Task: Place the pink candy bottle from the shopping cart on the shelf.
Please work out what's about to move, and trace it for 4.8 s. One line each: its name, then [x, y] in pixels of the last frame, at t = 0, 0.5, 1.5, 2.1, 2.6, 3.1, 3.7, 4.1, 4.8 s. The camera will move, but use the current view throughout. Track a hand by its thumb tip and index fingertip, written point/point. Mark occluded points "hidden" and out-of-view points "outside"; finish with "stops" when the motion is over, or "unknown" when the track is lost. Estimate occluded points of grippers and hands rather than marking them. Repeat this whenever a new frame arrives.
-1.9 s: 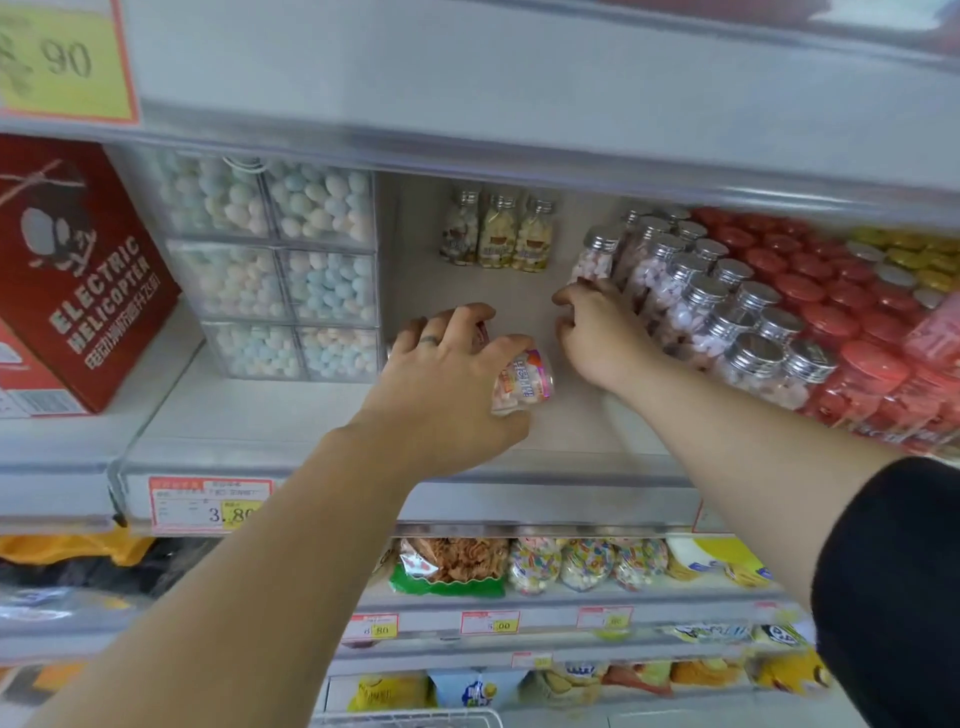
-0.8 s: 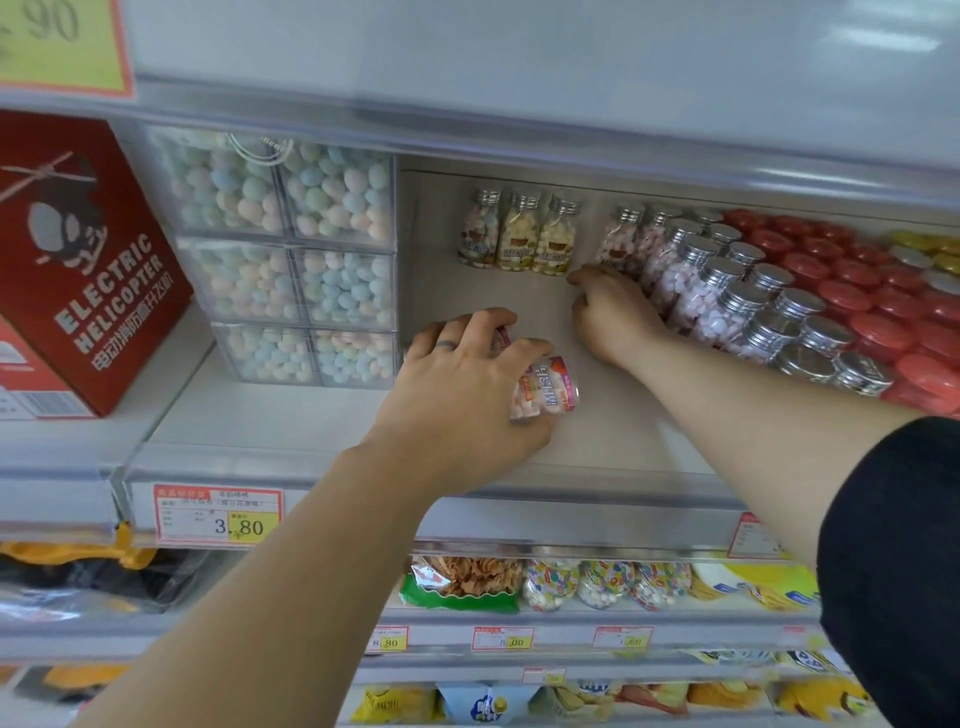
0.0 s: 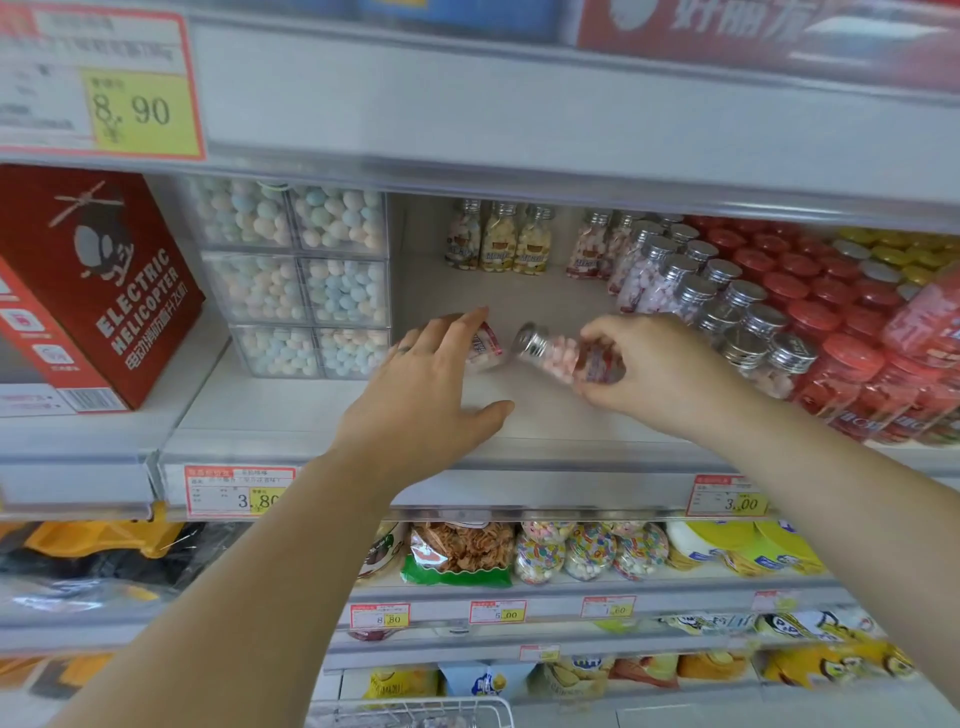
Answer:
pink candy bottle: [570, 357] [562, 279] [592, 252] [601, 255] stops
pink candy bottle: [485, 345] [489, 376] [490, 375] [492, 376] [492, 373] [540, 312] [567, 299] [582, 294] [606, 272]
left hand: [510, 399]/[480, 302] [496, 394]/[490, 337] [498, 394]/[494, 336] [497, 393]/[495, 335] [477, 401]/[480, 289] [487, 394]/[478, 308] [499, 384]/[498, 357] [576, 318]/[564, 296] [594, 299]/[581, 280]
right hand: [572, 390]/[576, 353] [543, 305]/[572, 303] [541, 311]/[546, 291] [537, 308]/[549, 294] [523, 348]/[494, 316] [532, 346]/[547, 310] [532, 377]/[568, 333] [592, 454]/[567, 423] [589, 456]/[562, 414]

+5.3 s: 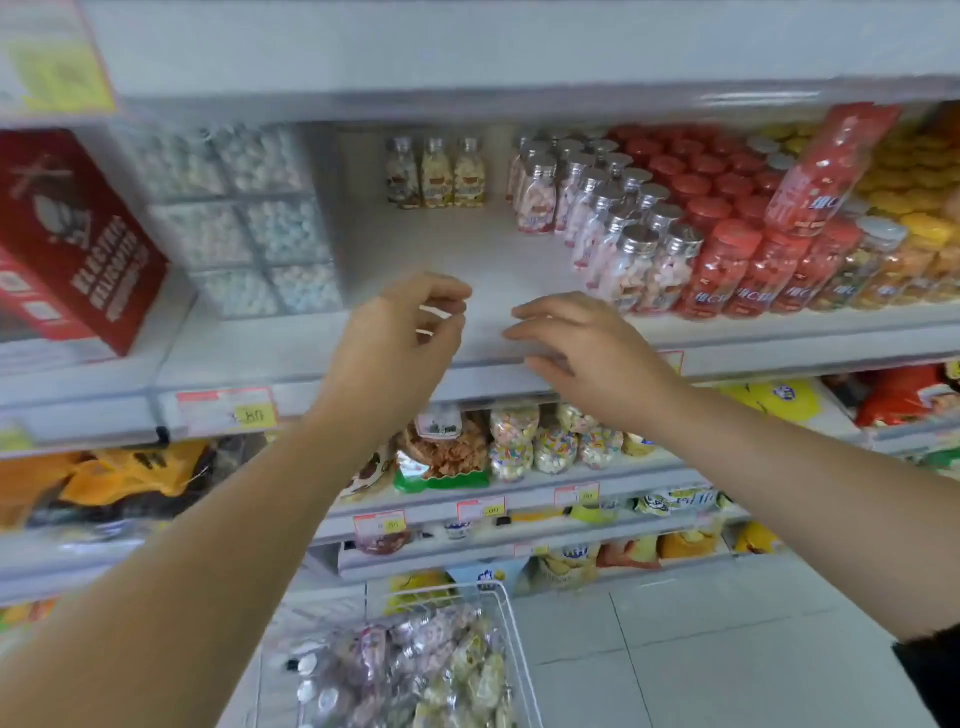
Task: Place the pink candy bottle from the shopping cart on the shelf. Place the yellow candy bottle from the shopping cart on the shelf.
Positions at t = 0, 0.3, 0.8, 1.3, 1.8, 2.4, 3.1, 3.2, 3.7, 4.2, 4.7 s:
pink candy bottle: hidden hidden [429, 637] [430, 646] [434, 661] [440, 653] [511, 550] [522, 515] [548, 274] [534, 246] [519, 244]
pink candy bottle: hidden hidden hidden hidden [340, 702] [337, 684] [372, 606] [382, 588] [377, 417] [352, 351] [385, 346]
pink candy bottle: hidden hidden [317, 668] [317, 668] [317, 666] [311, 682] [316, 576] [315, 553] [310, 359] [292, 293] [334, 293]
left hand: [456, 315]/[472, 292] [373, 573]/[387, 552] outside/[304, 688] [345, 720]/[339, 677] [344, 721]/[336, 688] [332, 689]/[321, 674] [369, 660]/[342, 598] [387, 650]/[361, 583] [371, 466]/[348, 403] [353, 389]/[334, 331] [389, 384]/[371, 327]
right hand: [534, 362]/[513, 338] [474, 608]/[458, 594] [457, 679]/[439, 645] [456, 651]/[429, 621] [452, 664]/[431, 632] [448, 680]/[442, 636] [493, 590]/[497, 506] [506, 554]/[509, 474] [487, 315]/[552, 268] [518, 289]/[539, 282] [496, 289]/[524, 269]

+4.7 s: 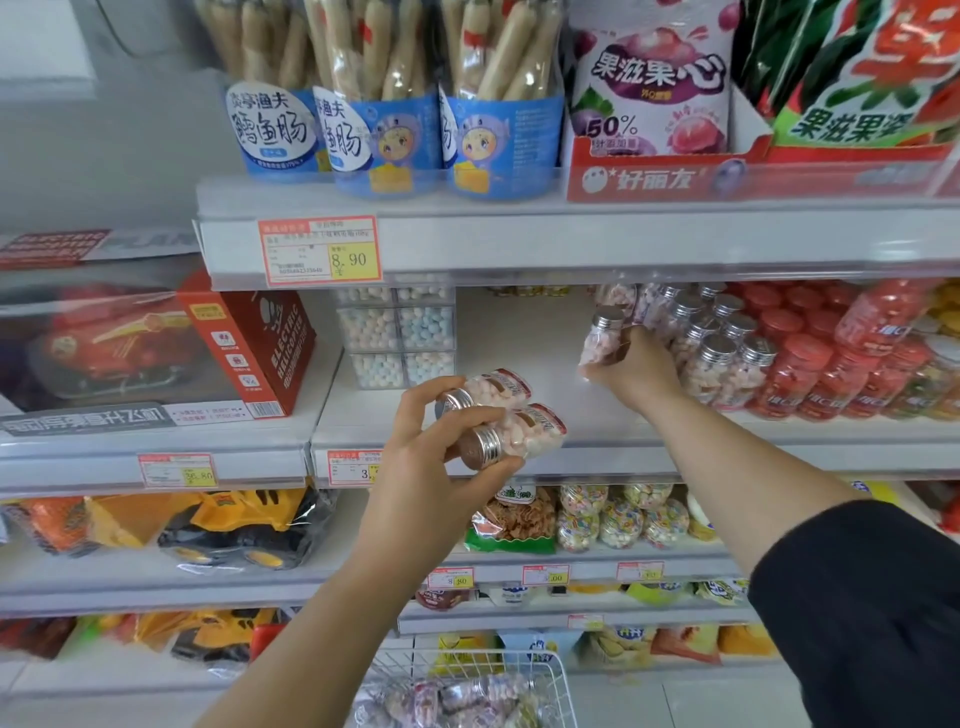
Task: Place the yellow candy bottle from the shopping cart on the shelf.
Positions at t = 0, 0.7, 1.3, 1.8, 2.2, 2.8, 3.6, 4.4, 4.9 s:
pink candy bottle: [603, 339] [611, 332] [629, 309] [635, 306] [635, 306] [635, 306] [635, 306] [635, 306] hidden
pink candy bottle: [513, 435] [508, 435] [500, 434] [522, 430] [530, 428] [609, 334] [627, 327] [646, 318] [646, 318]
pink candy bottle: [485, 395] [479, 394] [468, 393] [492, 388] [490, 390] [457, 401] [456, 403] [555, 382] [636, 378]
left hand: [513, 465]/[505, 420] [508, 464]/[500, 419] [502, 465]/[488, 419] [525, 452]/[514, 410] [538, 452]/[524, 401] [483, 442]/[476, 402] [472, 450]/[470, 411] [534, 379]/[560, 350] [613, 365]/[656, 333]
right hand: [579, 375]/[603, 357] [570, 380]/[572, 389] [578, 351]/[597, 357] [539, 454]/[516, 406] [548, 448]/[529, 405] [588, 358]/[621, 361] [557, 377]/[581, 359] [614, 436]/[612, 413] [699, 467]/[684, 439]

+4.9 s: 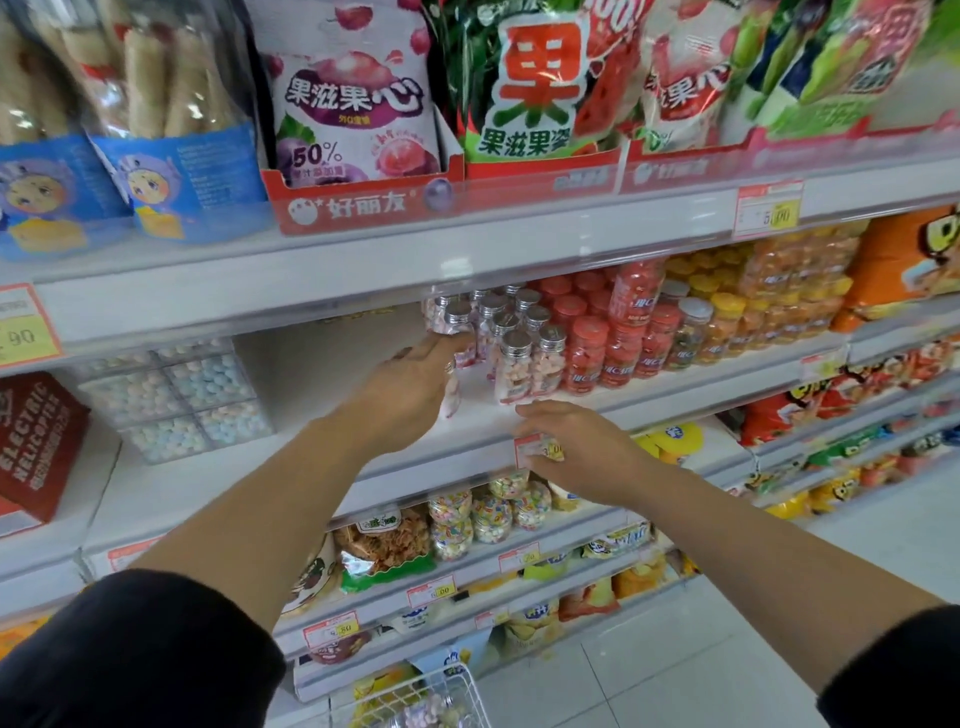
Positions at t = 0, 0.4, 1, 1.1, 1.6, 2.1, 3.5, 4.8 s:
pink candy bottle: [449, 387] [449, 376] [460, 357] [461, 354] stops
pink candy bottle: hidden hidden hidden hidden hidden hidden outside [474, 385]
pink candy bottle: hidden hidden hidden hidden hidden hidden outside [217, 534]
left hand: [431, 377]/[467, 338] [459, 389]/[427, 324] [469, 382]/[448, 359] [467, 381]/[447, 356] [413, 436]/[412, 397] outside outside [231, 523]/[241, 517]
right hand: [525, 456]/[512, 431] [528, 471]/[516, 451] [533, 471]/[515, 452] [533, 471]/[516, 452] [513, 551]/[497, 536] outside outside/[400, 727] [463, 409]/[483, 387]

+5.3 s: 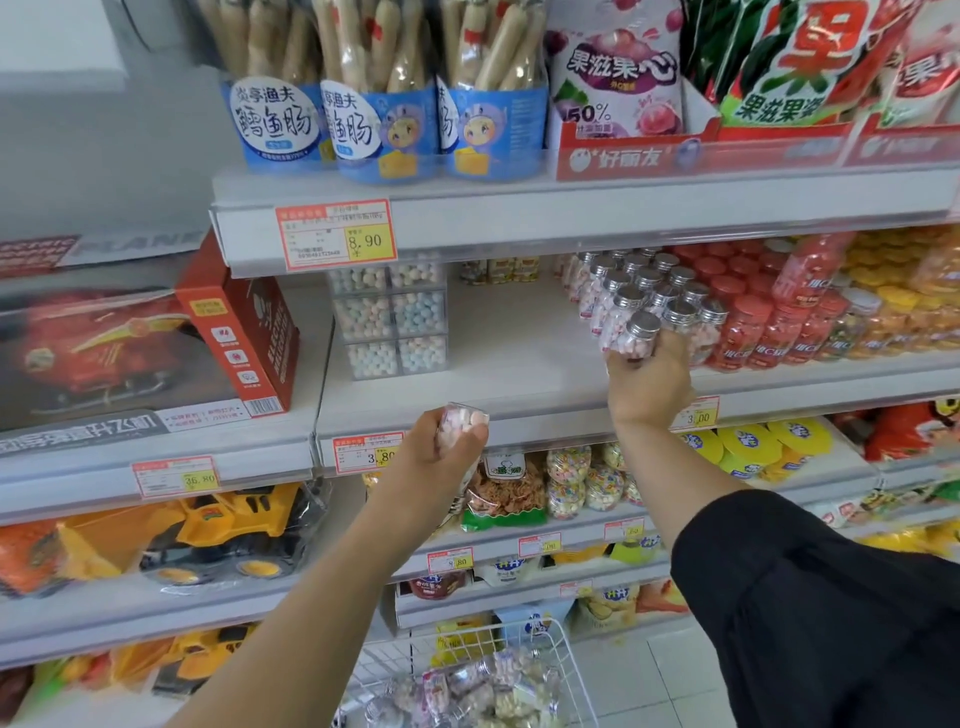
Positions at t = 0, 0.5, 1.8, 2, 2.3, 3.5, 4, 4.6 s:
pink candy bottle: [459, 429] [477, 432] [534, 362] [554, 335] [546, 332] [542, 275] [535, 283] [526, 294]
left hand: [481, 422]/[474, 429] [496, 426]/[488, 430] [480, 408]/[488, 370] [480, 401]/[495, 372] [479, 411]/[491, 385] [496, 352]/[508, 341] [497, 356]/[509, 338] [498, 350]/[510, 332]
right hand: [611, 356]/[646, 342] [610, 377]/[619, 370] [523, 401]/[541, 365] [528, 365]/[551, 347] [511, 364]/[552, 347] [540, 292]/[550, 279] [510, 255]/[513, 219] [524, 238]/[522, 231]

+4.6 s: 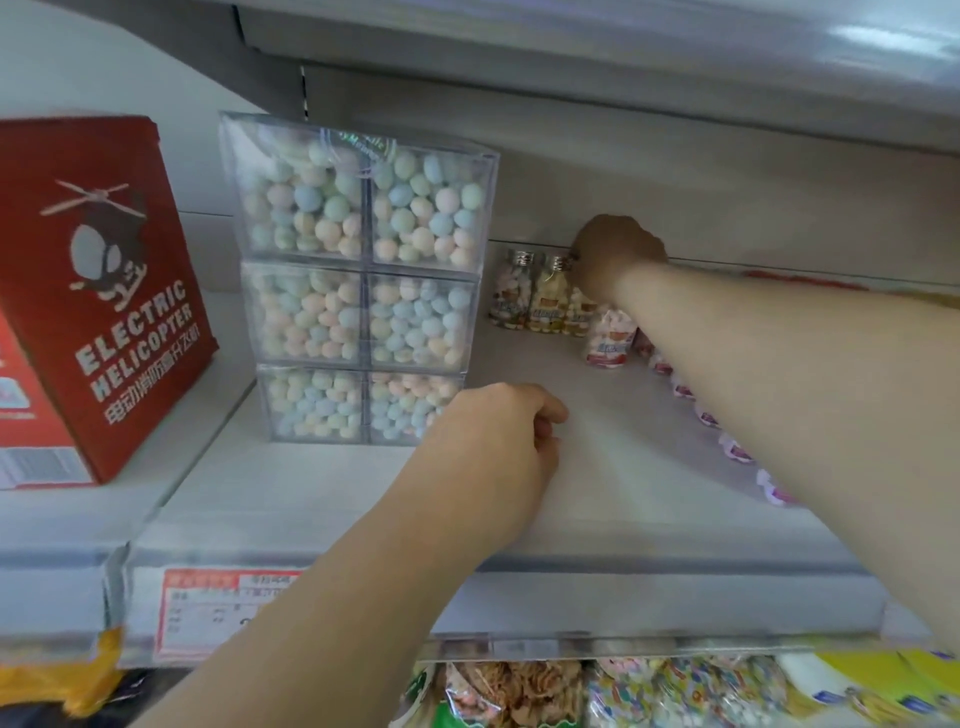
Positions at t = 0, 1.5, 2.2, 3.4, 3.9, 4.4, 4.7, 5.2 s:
pink candy bottle: [609, 335] [614, 326] [605, 303] [618, 383] hidden hidden hidden hidden
left hand: [548, 424]/[570, 397] [547, 421]/[569, 394] [544, 421]/[569, 395] outside outside outside outside outside
right hand: [587, 275]/[583, 267] [578, 282]/[596, 255] [620, 276]/[617, 258] outside outside outside outside outside

